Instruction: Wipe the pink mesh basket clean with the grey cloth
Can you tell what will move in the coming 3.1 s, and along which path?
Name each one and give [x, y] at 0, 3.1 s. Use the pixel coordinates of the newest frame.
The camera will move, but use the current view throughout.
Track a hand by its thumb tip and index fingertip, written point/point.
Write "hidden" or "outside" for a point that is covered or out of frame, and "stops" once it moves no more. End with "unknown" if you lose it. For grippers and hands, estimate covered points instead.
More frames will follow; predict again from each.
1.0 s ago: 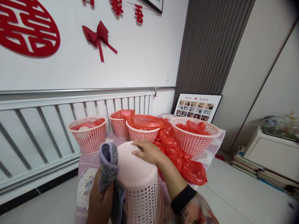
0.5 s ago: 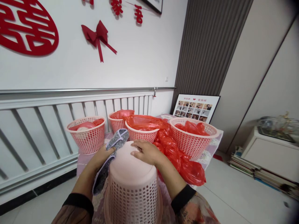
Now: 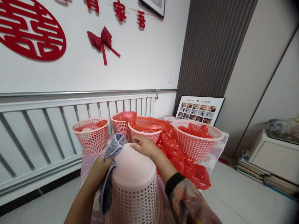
grey cloth with purple trim: [110, 164] [105, 190]
left hand: [115, 154]/[115, 150] [106, 187]/[105, 184]
right hand: [132, 145]/[131, 142] [130, 155]/[132, 148]

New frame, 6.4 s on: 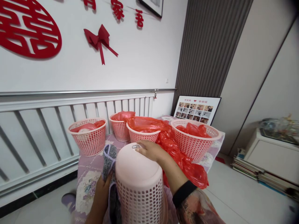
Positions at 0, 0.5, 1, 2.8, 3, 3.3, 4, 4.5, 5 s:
grey cloth with purple trim: [111, 174] [107, 195] [111, 188] hidden hidden [116, 183] [109, 192] [110, 195] [111, 197]
left hand: [113, 169]/[114, 168] [110, 201]/[109, 196] [112, 191]/[112, 180] unknown
right hand: [136, 149]/[136, 142] [136, 149]/[136, 142] [136, 149]/[136, 142] [136, 149]/[136, 142] [137, 149]/[136, 142] [137, 149]/[136, 142] [145, 140]/[144, 135] [139, 148]/[146, 135] [135, 146]/[139, 139]

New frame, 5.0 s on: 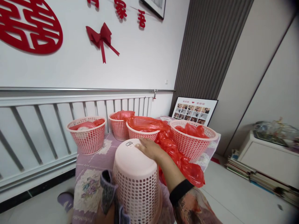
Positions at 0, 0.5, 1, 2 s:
grey cloth with purple trim: [110, 195] [111, 192] [112, 188] [110, 169]

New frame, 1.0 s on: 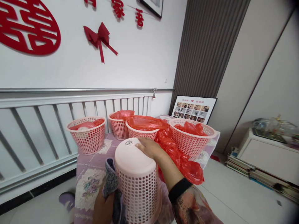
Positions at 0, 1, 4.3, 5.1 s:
grey cloth with purple trim: [112, 186] [111, 168] [108, 194] [107, 183]
left hand: [112, 186]/[113, 182] [115, 156]/[119, 156] [107, 201]/[109, 188] [111, 187]/[113, 180]

